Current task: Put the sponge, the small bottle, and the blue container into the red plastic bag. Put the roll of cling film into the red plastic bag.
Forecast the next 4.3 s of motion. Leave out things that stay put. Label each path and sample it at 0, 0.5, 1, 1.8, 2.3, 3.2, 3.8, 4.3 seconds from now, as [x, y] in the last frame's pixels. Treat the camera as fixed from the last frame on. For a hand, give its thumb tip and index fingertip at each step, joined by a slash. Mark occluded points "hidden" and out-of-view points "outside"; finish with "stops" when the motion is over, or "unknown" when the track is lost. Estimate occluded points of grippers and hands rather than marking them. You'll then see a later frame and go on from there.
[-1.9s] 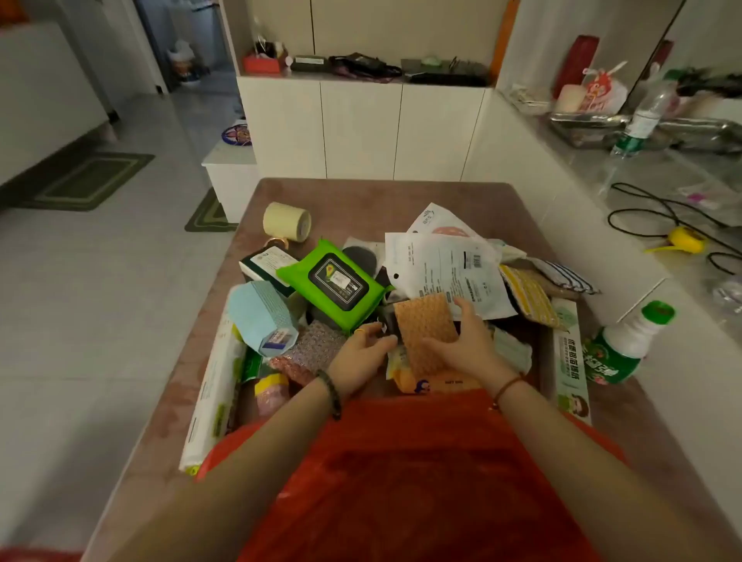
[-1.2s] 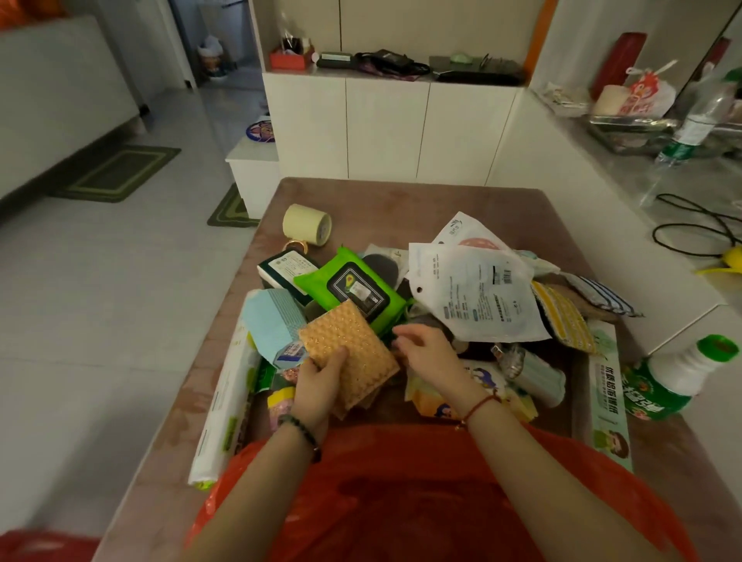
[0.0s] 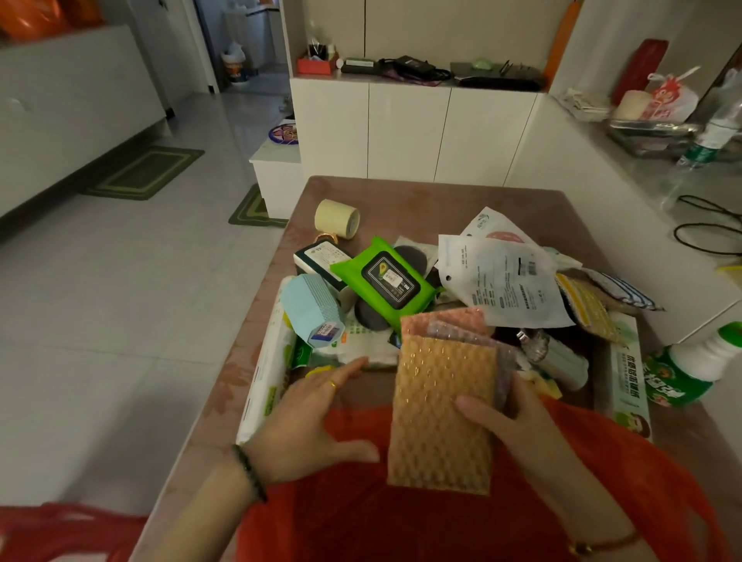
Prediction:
red plastic bag: [475, 510] [479, 482] [447, 469] [454, 482] [467, 487] [467, 487] [490, 510] [461, 474]
stack of scouring sponges: [444, 411] [335, 482] stops
small pink bottle with yellow cap: [321, 380] [321, 380] [321, 380] [415, 440] [406, 454] [407, 448] stops
light blue cup: [313, 308] [313, 308] [313, 308] [313, 308] [296, 350] [396, 346] [468, 449] [458, 444]
left hand: [383, 463]/[378, 358] [330, 394]/[334, 380] [315, 360]/[315, 365] [356, 409]/[351, 379] [318, 344]/[297, 316] [368, 311]/[386, 304] [386, 386]/[389, 381] [279, 385]/[243, 356]
right hand: [466, 432]/[460, 359] [340, 472]/[360, 438] [336, 360]/[343, 337] [385, 450]/[379, 398] [403, 438]/[392, 431] [375, 407]/[405, 290] [455, 431]/[514, 410] [391, 374]/[381, 375]

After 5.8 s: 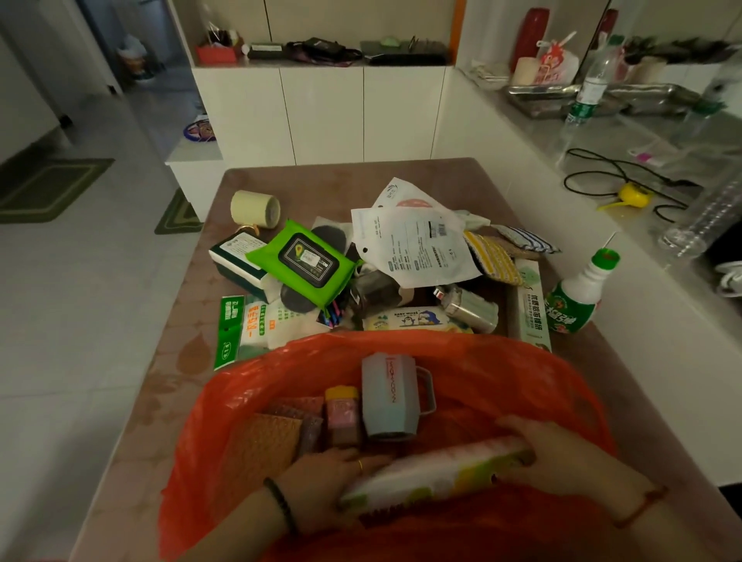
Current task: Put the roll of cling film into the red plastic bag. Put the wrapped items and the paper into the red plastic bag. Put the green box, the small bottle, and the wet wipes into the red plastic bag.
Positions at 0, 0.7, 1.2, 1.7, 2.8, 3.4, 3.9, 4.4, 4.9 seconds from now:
red plastic bag: [388, 446] [388, 446] [388, 446] [388, 446] [338, 431] [401, 439] [401, 443] [390, 415] [401, 440]
roll of cling film: [435, 475] hidden hidden hidden [385, 479] stops
white packet with green flower mat: [415, 246] [413, 239] [385, 227] [296, 254] [425, 432] [437, 401] [468, 418] [460, 398] [460, 398]
white packet with pink flower mat: [408, 198] [408, 198] [412, 216] [416, 233] [421, 349] [392, 404] [425, 422] hidden hidden
small clear jar with silver top: [468, 308] [468, 308] [468, 308] [468, 308] [468, 308] [468, 308] [468, 308] [460, 302] [403, 320]
left hand: [370, 515]/[398, 448] [368, 334]/[376, 314] [363, 236]/[364, 230] [291, 256]/[284, 248] [369, 337]/[381, 328] [382, 300]/[383, 304] [381, 371]/[385, 366] [385, 356]/[382, 349] [341, 359]/[332, 328]
right hand: [481, 480]/[485, 419] [427, 278]/[409, 249] [411, 227]/[398, 222] [380, 258]/[411, 224] [454, 470]/[431, 431] [456, 384]/[449, 386] [496, 416]/[502, 428] [434, 298]/[479, 287] [397, 348]/[396, 296]

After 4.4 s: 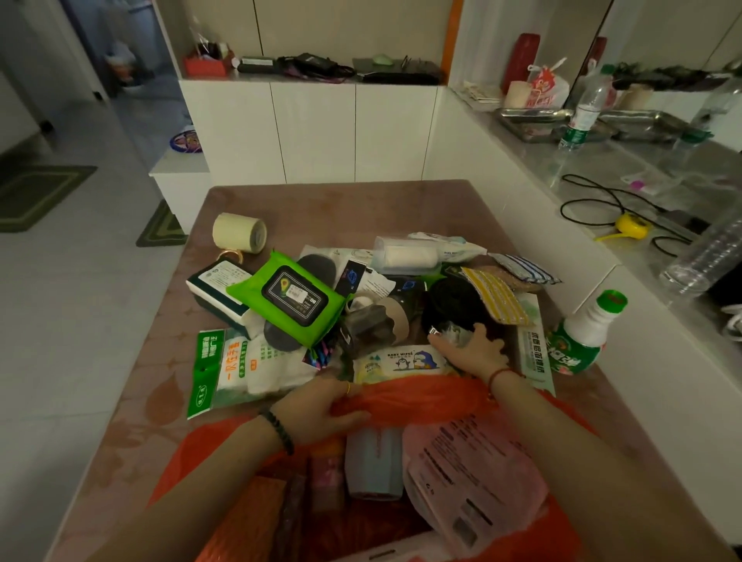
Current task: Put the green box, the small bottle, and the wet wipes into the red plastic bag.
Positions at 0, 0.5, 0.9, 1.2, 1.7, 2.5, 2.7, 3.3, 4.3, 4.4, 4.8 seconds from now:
red plastic bag: [383, 475] [394, 505] [409, 497] [410, 488] [402, 422] [430, 477] [415, 483] [391, 479] [366, 482] [380, 478] [394, 476]
small clear jar with silver top: [458, 341] [402, 383] [308, 539] [315, 548] [324, 544] [336, 537] stops
green wipes pack: [291, 297] [291, 297] [291, 297] [291, 297] [286, 293] [350, 463] [298, 475] [250, 475] stops
translucent brown cup with beige rim: [376, 323] [376, 323] [376, 323] [376, 323] [376, 323] [376, 323] [376, 323] [376, 323] [457, 383] [483, 412] [485, 439]
left hand: [379, 420]/[375, 401] [329, 419]/[320, 376] [296, 396]/[293, 398] [288, 399]/[288, 398] [282, 301]/[288, 314] [267, 407]/[274, 383] [254, 362]/[258, 365] [257, 430]/[262, 428] [454, 415]/[453, 345] [482, 455]/[481, 386] [473, 447]/[469, 433]
right hand: [430, 338]/[477, 324] [395, 428]/[393, 357] outside/[319, 457] [275, 522]/[303, 464] [288, 327]/[316, 273] [340, 478]/[339, 425] [291, 460]/[290, 454] [302, 403]/[292, 404] [492, 378]/[486, 360] [508, 357]/[496, 351] [513, 408]/[505, 412]

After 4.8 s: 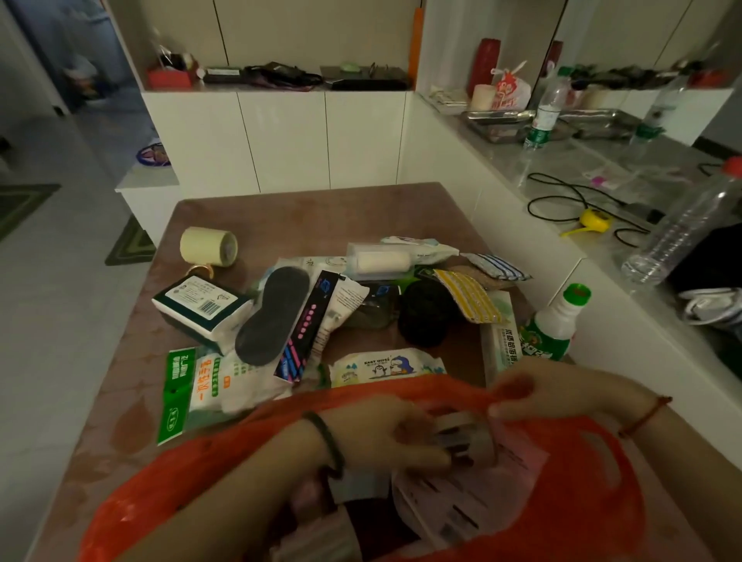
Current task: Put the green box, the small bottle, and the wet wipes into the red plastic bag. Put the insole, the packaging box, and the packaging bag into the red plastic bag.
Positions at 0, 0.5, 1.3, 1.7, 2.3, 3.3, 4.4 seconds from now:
red plastic bag: [371, 487] [359, 441] [387, 518] [383, 503] [361, 433] [397, 469] [350, 432]
translucent brown cup with beige rim: [461, 440] [427, 407] stops
yellow baby wipes pack: [386, 369] [382, 369] [353, 496] [329, 504] stops
packaged black eye mask: [283, 317] [283, 317] [283, 317] [283, 317] [282, 316] [305, 440] [292, 441]
small white printed packet: [343, 304] [343, 304] [343, 304] [343, 304] [343, 304] [343, 304] [313, 305]
left hand: [446, 451]/[443, 437] [362, 355]/[329, 353] [257, 439]/[266, 418] [220, 517]/[257, 485] [244, 335]/[239, 328] [250, 370]/[260, 370] [218, 323]/[212, 325]
right hand: [483, 409]/[478, 412] [405, 349]/[424, 355] [385, 448]/[379, 451] [376, 436]/[375, 401] [278, 321]/[297, 322] [354, 463]/[327, 439] [297, 317]/[308, 323]

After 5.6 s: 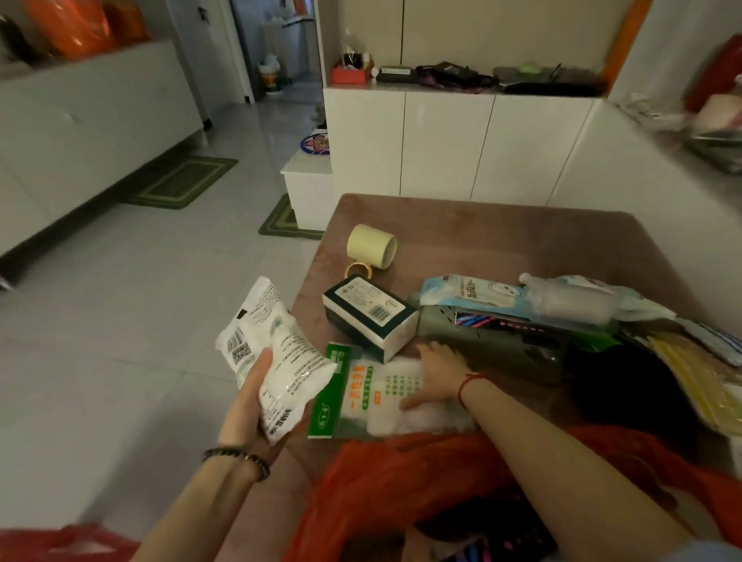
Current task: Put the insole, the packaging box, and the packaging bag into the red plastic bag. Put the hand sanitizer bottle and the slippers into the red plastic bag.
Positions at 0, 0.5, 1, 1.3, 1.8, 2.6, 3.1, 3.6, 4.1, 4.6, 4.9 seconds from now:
red plastic bag: [487, 492] [487, 492] [487, 492] outside [507, 558] [548, 512] [548, 512] [548, 512] [525, 536] [519, 532] [515, 525]
small white printed packet: [275, 357] [297, 370] [561, 436] [655, 498] outside outside stops
green and white disposable gloves packet: [388, 396] [489, 288] [663, 460] [727, 404] outside outside stops
lint roller in clear case: [570, 302] [570, 302] [570, 302] [570, 302] [570, 302] [570, 302] [551, 301] [645, 347] [601, 552] [568, 509] [568, 509]
left hand: [282, 352]/[292, 352] [289, 389]/[313, 365] [630, 490]/[604, 425] [701, 543]/[701, 520] outside [486, 330]/[479, 315] [480, 327]/[462, 315] [575, 424]/[546, 375] [512, 386]/[534, 402] [495, 447]/[525, 466] [447, 423]/[454, 417]
right hand: [399, 405]/[415, 349] [519, 322]/[534, 292] outside outside outside [638, 371]/[631, 316] [536, 329]/[543, 275] [638, 425]/[687, 303] outside/[648, 504] [666, 459]/[685, 413] outside

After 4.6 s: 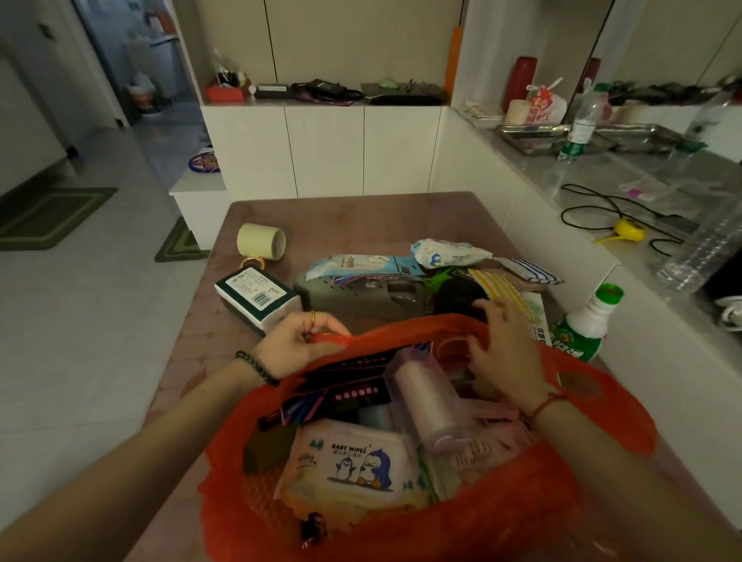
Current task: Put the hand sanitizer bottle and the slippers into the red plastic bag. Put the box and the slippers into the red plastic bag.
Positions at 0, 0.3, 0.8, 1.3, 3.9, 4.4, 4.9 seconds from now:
red plastic bag: [412, 440] [417, 444] [428, 417] stops
light blue flat packet: [363, 267] [363, 267] [363, 267] [357, 260] [230, 472] hidden hidden
packaged black eye mask: [371, 280] [371, 280] [371, 280] [355, 286] [401, 459] stops
dark green and white box: [257, 297] [257, 297] [257, 297] [257, 297] [257, 297] [254, 294] [285, 245]
left hand: [344, 345]/[356, 345] [316, 346]/[322, 341] [317, 295]/[309, 322] [328, 270]/[334, 283] [250, 326]/[273, 349] [253, 289]/[214, 296] [283, 242]/[246, 228]
right hand: [461, 332]/[470, 302] [535, 327]/[519, 326] [464, 273]/[464, 275] [354, 295]/[359, 260] [345, 288]/[343, 279] [252, 326]/[270, 284] [296, 284]/[312, 233]

